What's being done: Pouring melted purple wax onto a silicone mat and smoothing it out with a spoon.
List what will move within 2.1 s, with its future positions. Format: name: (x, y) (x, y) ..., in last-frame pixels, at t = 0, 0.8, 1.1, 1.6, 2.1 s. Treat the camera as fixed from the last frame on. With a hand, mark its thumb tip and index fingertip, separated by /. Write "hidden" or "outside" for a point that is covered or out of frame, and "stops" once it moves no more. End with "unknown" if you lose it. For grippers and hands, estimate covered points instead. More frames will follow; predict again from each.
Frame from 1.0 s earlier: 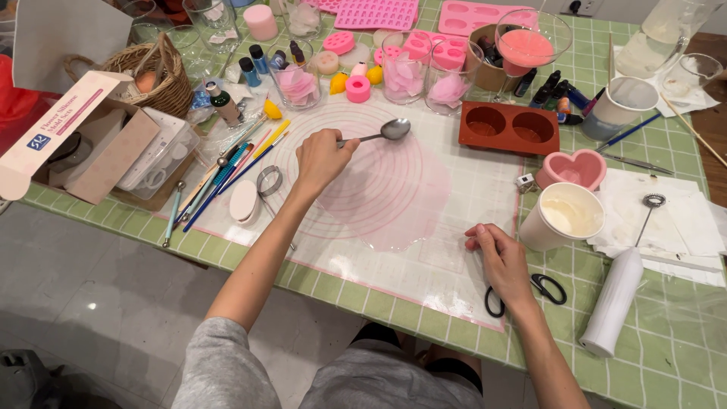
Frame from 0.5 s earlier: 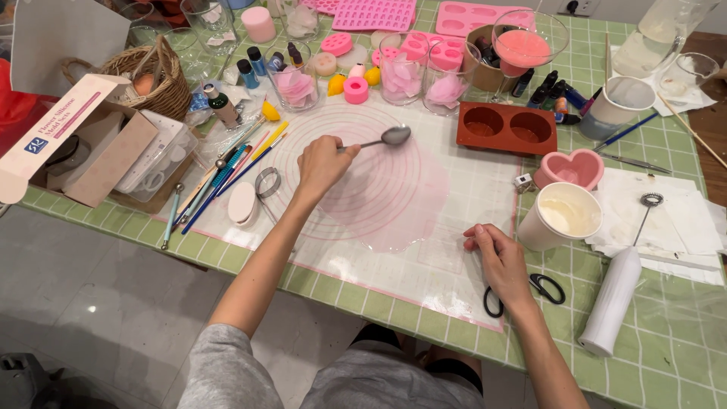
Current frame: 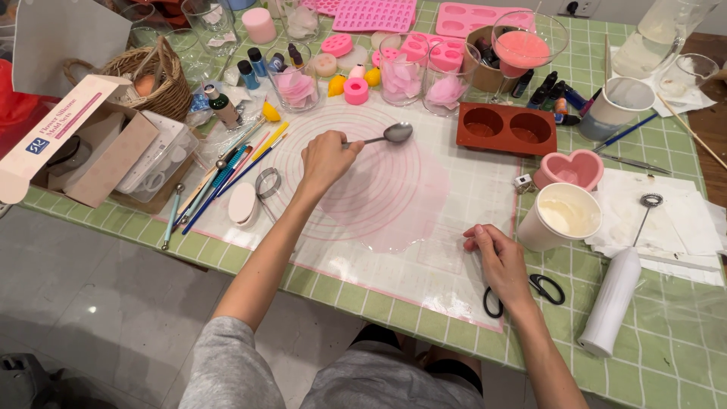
metal spoon: (382, 137) (387, 143) (394, 136) (361, 125) (312, 160)
left hand: (361, 146)/(345, 155) (368, 149)/(350, 160) (371, 143)/(352, 152) (335, 136)/(316, 149) (291, 175)/(277, 188)

